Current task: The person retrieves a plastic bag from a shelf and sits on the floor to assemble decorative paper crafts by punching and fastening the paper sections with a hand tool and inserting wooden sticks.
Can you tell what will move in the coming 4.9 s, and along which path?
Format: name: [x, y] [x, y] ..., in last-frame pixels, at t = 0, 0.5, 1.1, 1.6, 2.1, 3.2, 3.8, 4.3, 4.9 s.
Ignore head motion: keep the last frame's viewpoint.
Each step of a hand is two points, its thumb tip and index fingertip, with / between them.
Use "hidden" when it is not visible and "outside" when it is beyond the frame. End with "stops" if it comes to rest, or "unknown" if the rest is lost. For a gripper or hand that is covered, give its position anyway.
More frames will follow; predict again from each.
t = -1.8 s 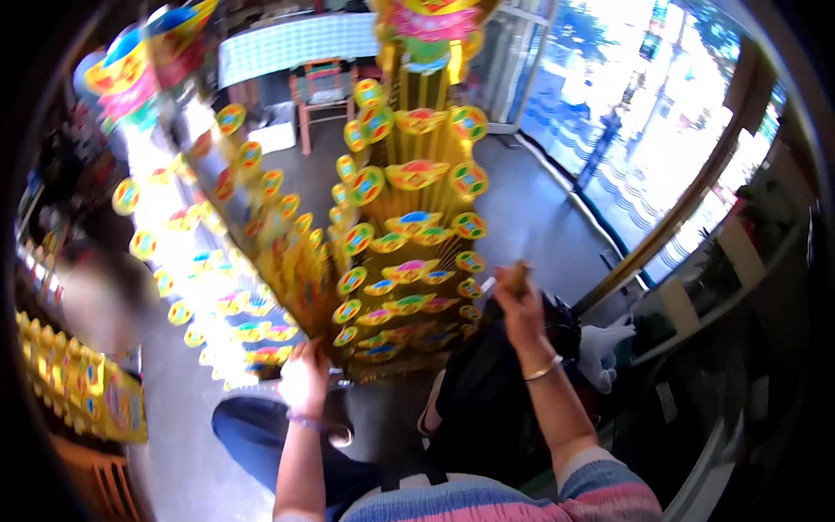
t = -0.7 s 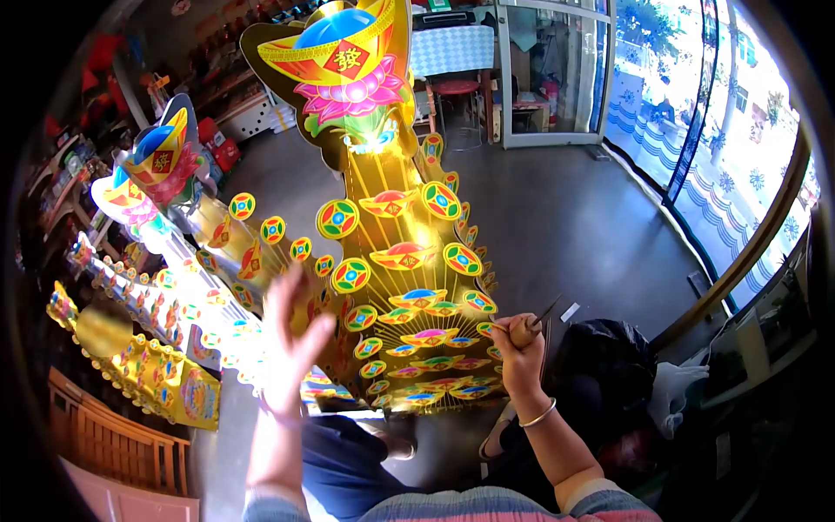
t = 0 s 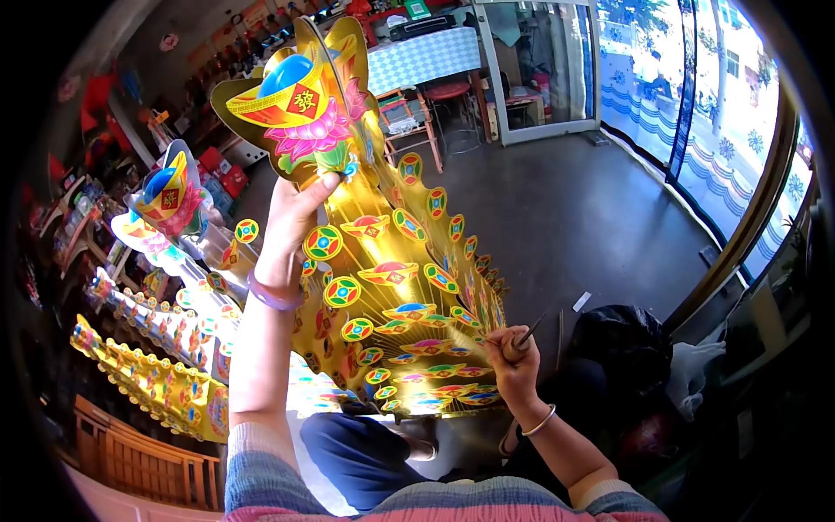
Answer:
gold paper money-tree tower: [389, 274] [385, 258] [381, 220] [378, 225] [381, 218] [374, 222] [378, 228] [342, 226] [373, 232]
wooden-handled awl: [521, 343] [524, 292] [443, 161] [434, 147] [433, 148] [414, 140] [409, 139] [414, 143] hidden
left hand: [335, 175]/[329, 143] [293, 186]/[278, 148] [272, 193]/[281, 168] [263, 203]/[279, 180] [273, 200]/[275, 177] [264, 213]/[288, 167] [272, 217]/[277, 171] [278, 210]/[286, 156] [363, 282]/[313, 187]
right hand: [488, 343]/[501, 343] [497, 315]/[502, 295] [468, 171]/[442, 137] [448, 161]/[429, 139] [445, 162]/[428, 139] [429, 148]/[413, 137] [422, 151]/[404, 139] [418, 153]/[398, 139] [446, 153]/[432, 140]

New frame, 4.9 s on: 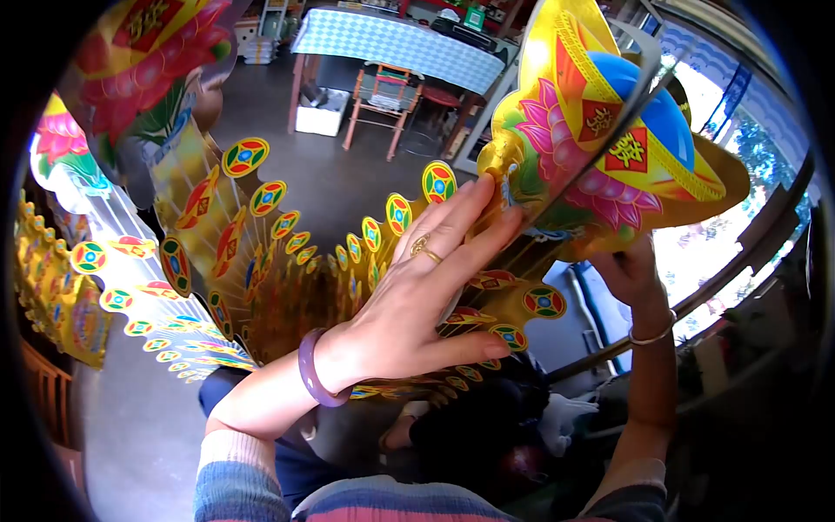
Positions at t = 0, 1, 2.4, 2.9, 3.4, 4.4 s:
gold paper money-tree tower: [476, 274] [439, 243] [451, 276] [424, 264] [404, 270] [404, 270]
silver paper money-tree tower: [183, 261] [183, 261] [183, 261] [183, 261] [183, 261] [204, 264]
wooden-handled awl: hidden hidden hidden hidden [575, 212] [248, 144]
left hand: [497, 348]/[514, 218] [492, 339]/[504, 217] [427, 271]/[436, 214] [404, 228]/[412, 201] [128, 145]/[85, 123] [146, 132]/[164, 105]
right hand: [582, 250]/[579, 230] [576, 247]/[568, 238] [535, 222]/[532, 202] [547, 212]/[524, 181] [557, 239]/[578, 185] [280, 172]/[262, 151]

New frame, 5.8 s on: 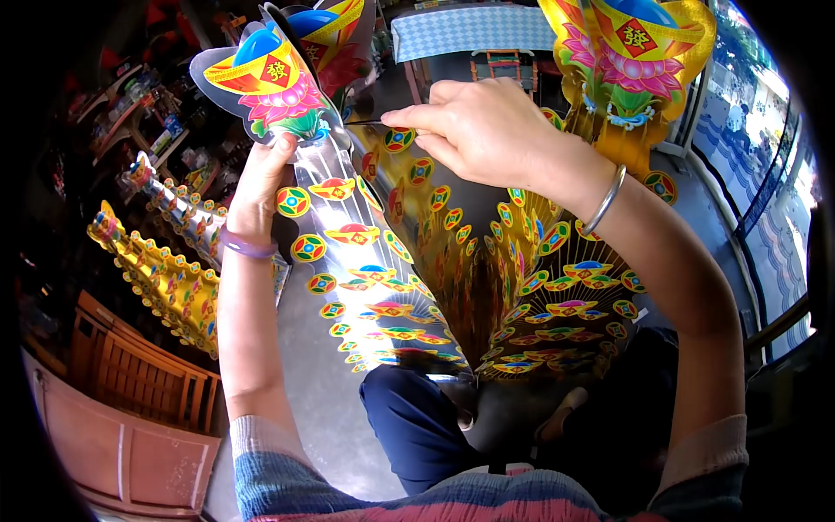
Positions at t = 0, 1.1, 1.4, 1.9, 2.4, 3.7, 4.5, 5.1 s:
silver paper money-tree tower: [365, 241] [333, 272] [329, 256] [340, 253] [358, 249] [335, 237] stops
wooden-handled awl: [386, 124] [380, 127] [379, 127] [315, 163] hidden hidden hidden hidden
left hand: [287, 136]/[304, 108] [265, 180]/[270, 138] [287, 207]/[273, 166] [270, 246]/[254, 225] [283, 290]/[244, 221] [300, 301]/[260, 223] [299, 300]/[260, 218] [303, 306]/[254, 220]
right hand: [427, 137]/[402, 124] [403, 139]/[378, 120] [395, 140]/[374, 121] [371, 170]/[341, 161] [361, 169]/[318, 137] [362, 146]/[348, 110] [378, 137]/[364, 100] [363, 140]/[354, 105]

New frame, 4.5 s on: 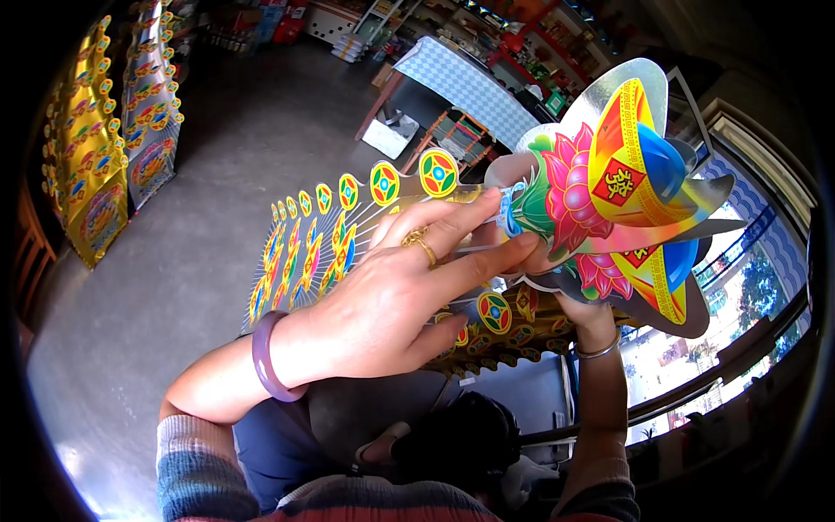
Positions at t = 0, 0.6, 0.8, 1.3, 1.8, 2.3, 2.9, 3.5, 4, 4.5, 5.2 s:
gold paper money-tree tower: [528, 326] [528, 326] [528, 326] [528, 326] [528, 326] [528, 326] [528, 326] [528, 326] [528, 326] [492, 261] [478, 278]
silver paper money-tree tower: [372, 235] [371, 235] [371, 236] [368, 236] [369, 237] [371, 238] [372, 240] [434, 260] [398, 204] [378, 192] [363, 195]
wooden-handled awl: hidden hidden hidden hidden hidden hidden hidden hidden hidden [536, 266] [541, 290]
left hand: [441, 316]/[510, 245] [443, 323]/[510, 244] [443, 324]/[510, 248] [445, 326]/[509, 248] [446, 330]/[510, 248] [451, 333]/[514, 250] [451, 333]/[518, 253] [466, 242]/[521, 182] [429, 137]/[456, 102] [404, 129]/[404, 112] [389, 132]/[381, 126]
right hand: [582, 261]/[567, 213] [571, 250]/[553, 202] [562, 241]/[544, 193] [576, 256]/[557, 209] [587, 256]/[567, 209] [577, 251]/[557, 206] [568, 232]/[541, 189] [530, 202]/[535, 164] [566, 212]/[577, 185] [524, 269]/[528, 267] [528, 286]/[529, 283]

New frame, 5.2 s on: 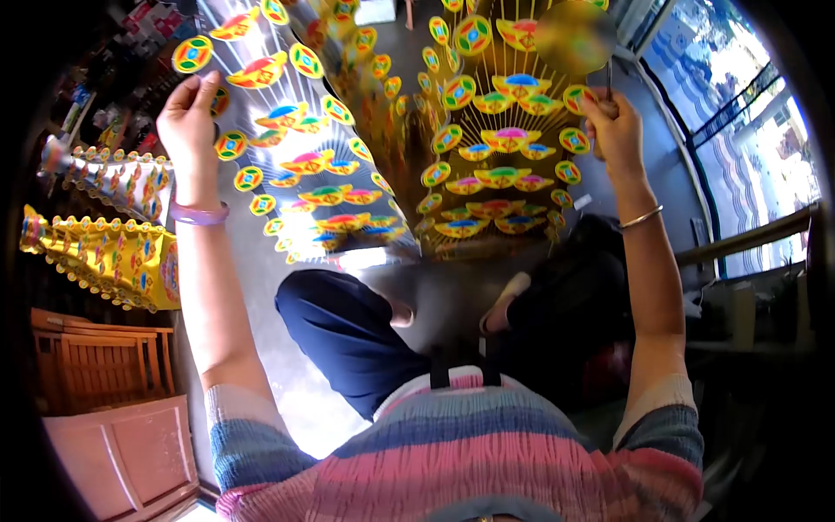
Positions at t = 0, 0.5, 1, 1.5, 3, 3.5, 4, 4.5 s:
gold paper money-tree tower: [509, 111] [479, 118] [479, 118] [479, 118] [479, 118] [479, 118] [464, 60] [477, 50]
silver paper money-tree tower: [287, 117] [248, 30] stops
long wooden stick: hidden hidden [552, 250] [553, 246] [628, 203] [672, 162] [707, 152] [677, 73]
left hand: [212, 75]/[209, 75] [235, 161]/[217, 156] [354, 170]/[345, 155] [381, 193]/[379, 176] [426, 186]/[436, 171] [495, 21]/outside outside outside
right hand: [581, 98]/[583, 92] [631, 281]/[633, 264] [566, 344]/[570, 347] [548, 298]/[548, 294] [629, 233]/[624, 220] [689, 187]/[681, 169] [714, 155]/[710, 151] [699, 168]/[690, 155]

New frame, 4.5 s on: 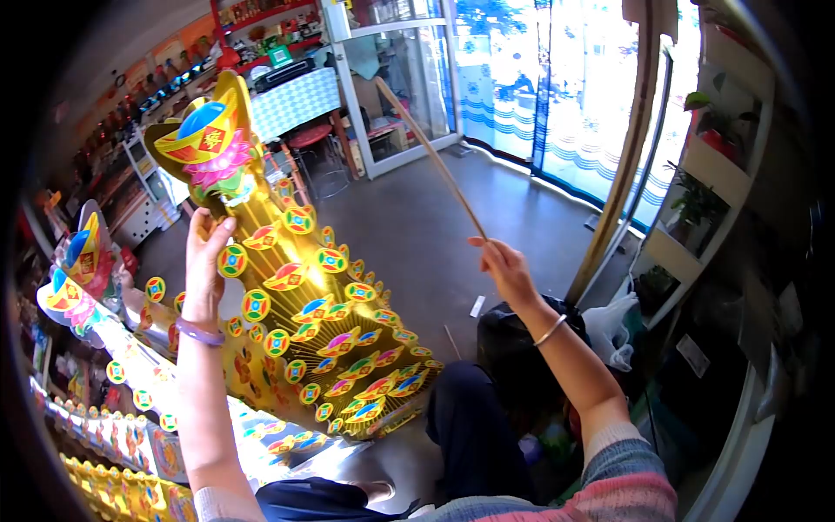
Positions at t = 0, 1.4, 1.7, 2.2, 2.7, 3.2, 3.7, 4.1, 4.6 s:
gold paper money-tree tower: [294, 281] [263, 303] [269, 300] [278, 299] [285, 295] [292, 294] [292, 293] [322, 289] [347, 279]
long wooden stick: [441, 167] [359, 218] [366, 196] [379, 160] [373, 161] [376, 150] [373, 156] [373, 153] [254, 217]
left hand: [230, 220]/[220, 207] [200, 249]/[197, 226] [210, 264]/[201, 228] [213, 256]/[200, 242] [213, 242]/[215, 235] [211, 244]/[211, 235] [210, 242]/[208, 229] [224, 242]/[214, 226] [242, 239]/[228, 218]
right hand: [485, 246]/[473, 242] [467, 191]/[456, 178] [462, 159]/[455, 150] [442, 130]/[438, 122] [427, 127]/[428, 123] [426, 117]/[428, 113] [417, 122]/[420, 120] [394, 125]/[393, 120] [309, 157]/[301, 151]

